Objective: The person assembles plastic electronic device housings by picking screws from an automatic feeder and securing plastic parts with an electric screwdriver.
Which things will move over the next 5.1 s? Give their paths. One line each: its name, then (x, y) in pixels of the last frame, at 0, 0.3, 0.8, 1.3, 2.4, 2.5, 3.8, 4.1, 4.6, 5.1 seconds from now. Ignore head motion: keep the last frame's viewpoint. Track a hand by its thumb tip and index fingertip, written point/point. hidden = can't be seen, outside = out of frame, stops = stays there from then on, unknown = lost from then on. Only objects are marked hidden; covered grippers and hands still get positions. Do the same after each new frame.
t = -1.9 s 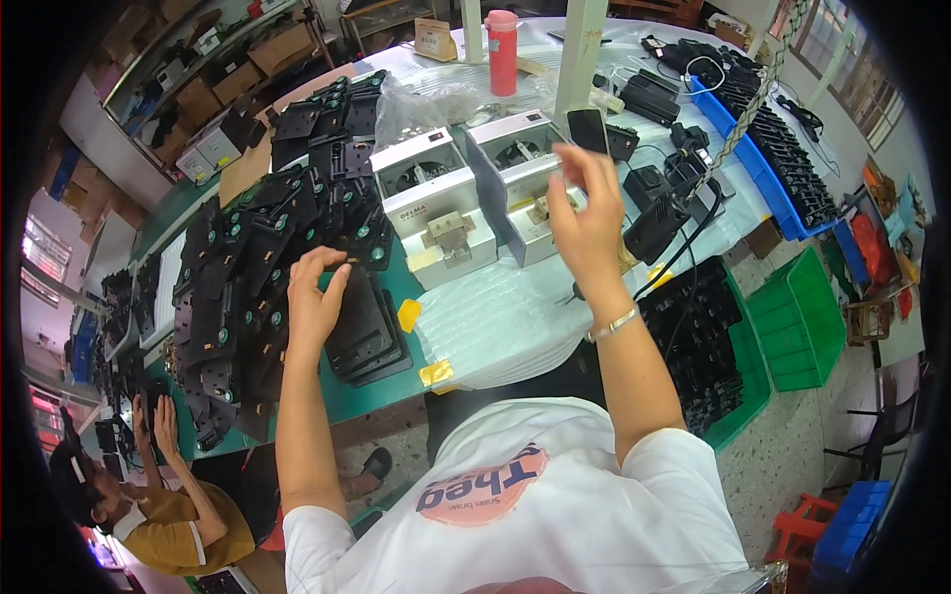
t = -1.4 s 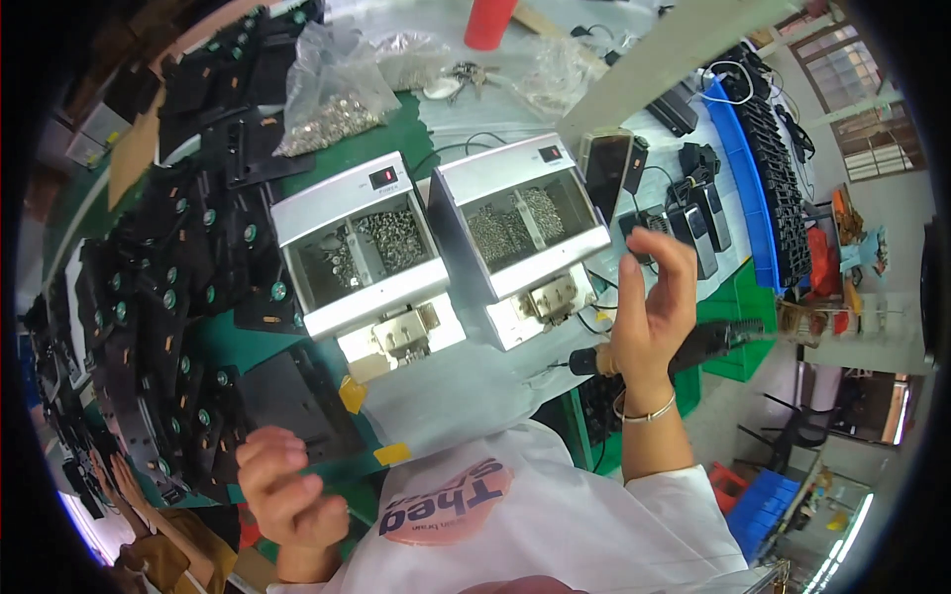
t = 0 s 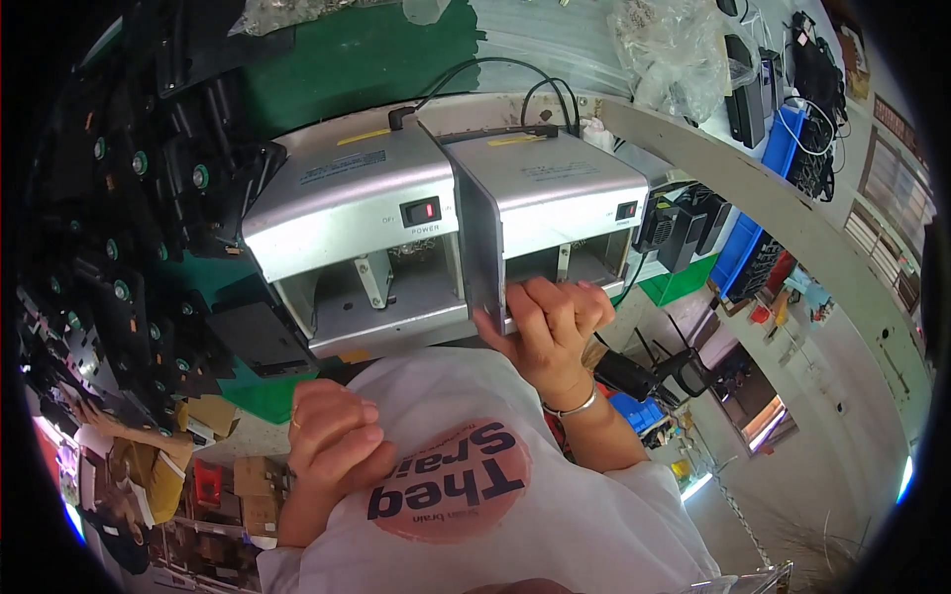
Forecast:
silver automatic screw feeder: (547, 223) (551, 227) (555, 229) (560, 205) (559, 169) (562, 171) (632, 175) (565, 174) (564, 179) (577, 169)
left hand: (398, 442)/(372, 434) (389, 445)/(364, 433) (404, 462)/(381, 440) (408, 501)/(383, 483) (371, 475)/(336, 454) (370, 471)/(335, 448) (488, 227)/(497, 197) (509, 350)/(529, 279) (494, 302)/(510, 257) (524, 318)/(524, 296)
right hand: (485, 312)/(508, 294) (512, 321)/(532, 308) (529, 330)/(534, 318) (553, 324)/(552, 315) (558, 312)/(582, 297) (562, 313)/(585, 299) (561, 305)/(582, 296) (556, 307)/(578, 312) (559, 313)/(562, 312) (556, 323)/(581, 322)

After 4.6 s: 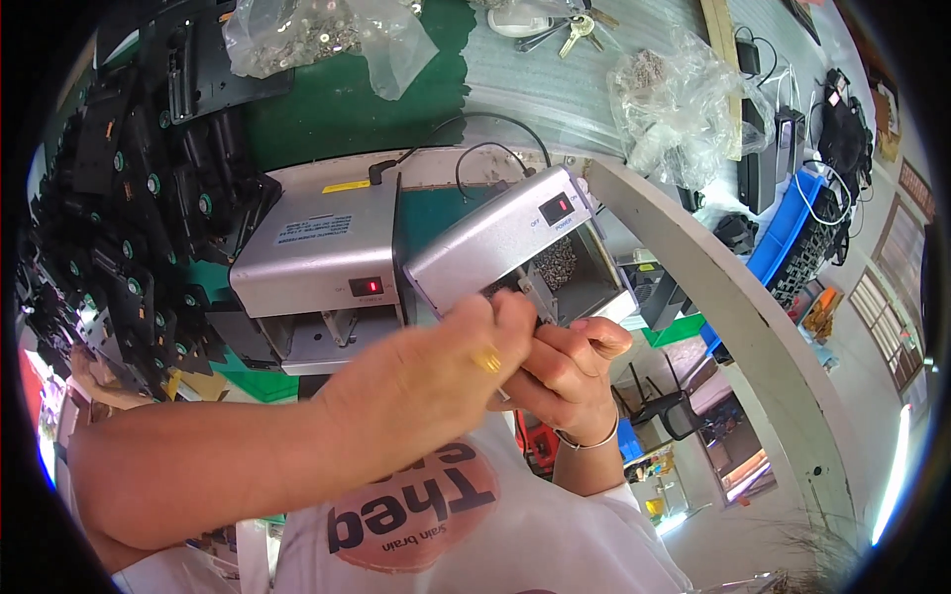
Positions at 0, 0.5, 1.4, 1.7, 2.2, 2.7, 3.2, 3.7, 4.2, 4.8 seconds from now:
left hand: (439, 356)/(460, 318) (461, 375)/(470, 352) (483, 360)/(490, 326) (478, 352)/(483, 325) (464, 339)/(464, 311) (475, 335)/(497, 299) (462, 303)/(477, 282) (480, 334)/(477, 298) (479, 338)/(472, 304) (480, 350)/(470, 325)
right hand: (504, 369)/(501, 372) (500, 377)/(516, 385) (501, 394)/(513, 382) (510, 385)/(515, 392) (513, 384)/(519, 385) (495, 397)/(518, 383) (492, 392)/(513, 390) (516, 381)/(517, 391) (510, 384)/(518, 393) (505, 386)/(515, 395)

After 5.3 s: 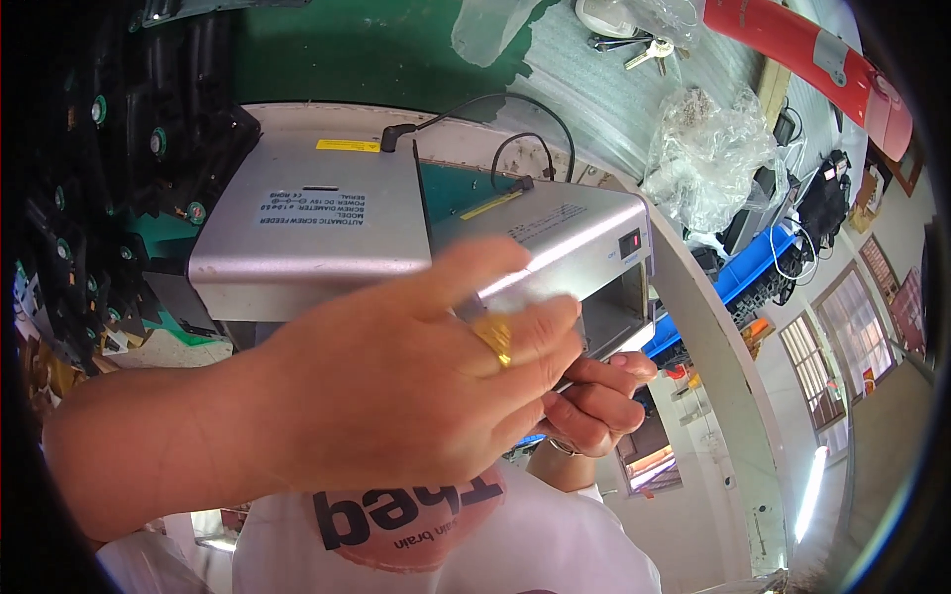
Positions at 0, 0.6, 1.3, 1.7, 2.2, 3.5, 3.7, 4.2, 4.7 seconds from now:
silver automatic screw feeder: (565, 267) (620, 328) (560, 289) (567, 266) (560, 269) (587, 205) (565, 227) (592, 193) (568, 238)
left hand: (481, 389)/(483, 377) (626, 212)/(643, 199) (681, 211)/(644, 210) (696, 164)/(663, 177) (683, 182)/(644, 187) (635, 118)/(619, 126) (639, 117)/(626, 125) (621, 82)/(614, 93) (653, 103)/(635, 118)
right hand: (509, 389)/(543, 409) (513, 399)/(585, 391) (512, 381)/(567, 361) (566, 333)/(615, 315) (540, 353)/(590, 334) (621, 158)/(632, 139) (605, 204)/(631, 173) (632, 83)/(637, 91) (602, 208)/(627, 183)

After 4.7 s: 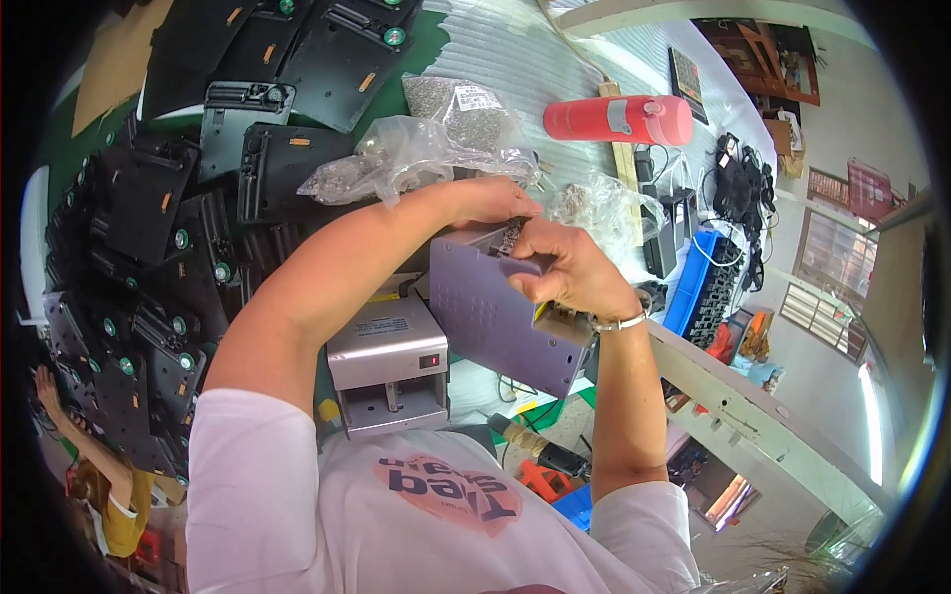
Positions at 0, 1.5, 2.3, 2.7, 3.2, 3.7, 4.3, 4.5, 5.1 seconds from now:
silver automatic screw feeder: (505, 309) (504, 321) (475, 346) (469, 339) (490, 350) (474, 338) (479, 355) (502, 351) (502, 358)
handful of small silver screws: hidden (516, 229) (519, 247) (576, 201) (611, 213) hidden hidden hidden hidden
crumpled clear plastic bag: (606, 215) (606, 215) (606, 215) (606, 215) (584, 240) (588, 208) (587, 229) stops
left hand: (541, 214)/(536, 228) (542, 199)/(548, 218) (539, 214)/(549, 233) (598, 176)/(604, 191) (629, 196)/(631, 206) (581, 181)/(574, 189) (597, 210)/(609, 191) (611, 204)/(626, 183) (648, 246)/(661, 222)
right hand: (514, 288)/(524, 271) (476, 380)/(491, 373) (450, 395)/(463, 398) (446, 400)/(459, 401) (448, 413)/(459, 400) (449, 410)/(458, 395) (448, 416)/(459, 393) (461, 421)/(475, 406) (524, 389)/(543, 376)

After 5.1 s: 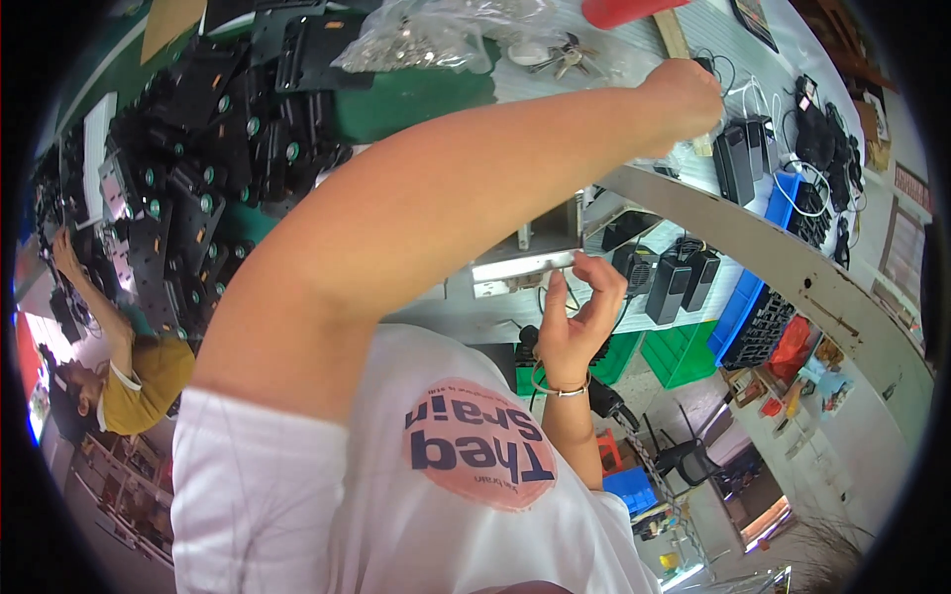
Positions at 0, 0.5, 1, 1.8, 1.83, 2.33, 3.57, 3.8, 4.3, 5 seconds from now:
black electric screwdriver with taped grip: (606, 401) (606, 401) (606, 401) (606, 401) (606, 401) (571, 388) (577, 428) (567, 427) (564, 408) (556, 409)
crumpled clear plastic bag: (645, 119) (634, 101) stops
left hand: (702, 116)/(718, 100) (332, 346)/(356, 326) (429, 379)/(441, 370) (483, 280)/(521, 251) (486, 269)/(524, 220) (509, 245)/(555, 136) (526, 270)/(584, 236) (481, 366)/(496, 361) (468, 343)/(483, 332) (468, 341)/(480, 327)
right hand: (555, 277)/(578, 260) (544, 293)/(565, 279) (551, 269)/(557, 240) (523, 360)/(553, 360) (529, 358)/(566, 358) (559, 339)/(600, 315) (583, 389)/(637, 380) (564, 375)/(622, 369) (545, 330)/(601, 342) (545, 333)/(598, 352)

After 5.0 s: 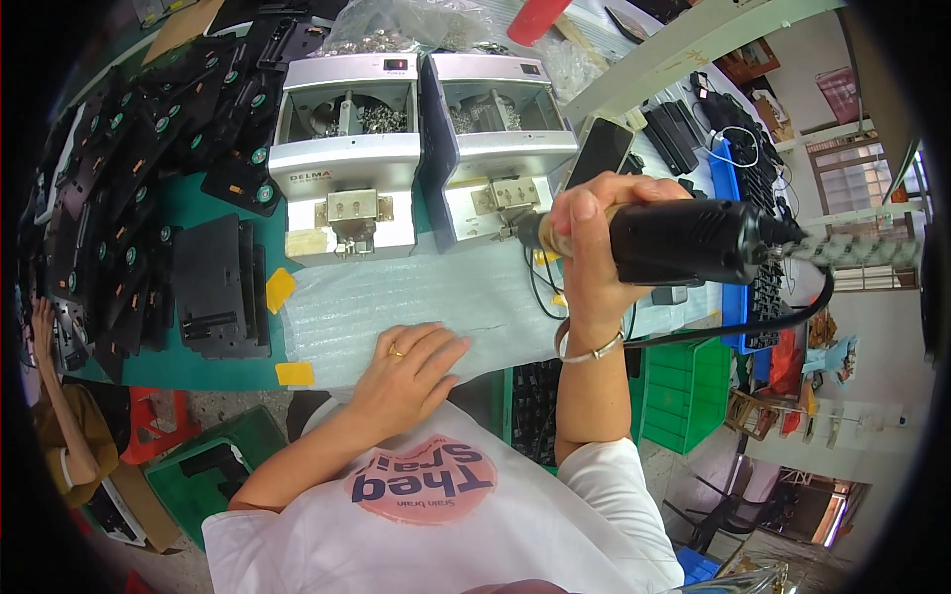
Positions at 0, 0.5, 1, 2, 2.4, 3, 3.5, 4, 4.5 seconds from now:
black electric screwdriver with taped grip: (646, 241) (650, 240) (643, 263) (629, 233) (629, 123) (498, 7) (607, 61) (594, 66) (672, 91)
left hand: (450, 382)/(464, 343) (488, 386)/(509, 360) (494, 392)/(512, 370) (482, 399)/(507, 373) (493, 386)/(503, 370) stops
right hand: (569, 199)/(646, 181) (624, 222)/(692, 232) (646, 286)/(694, 277) (652, 268)/(698, 243) (679, 113)/(736, 102) (494, 72)/(564, 21) (609, 51)/(674, 50) (588, 58)/(675, 55) (695, 43)/(764, 66)

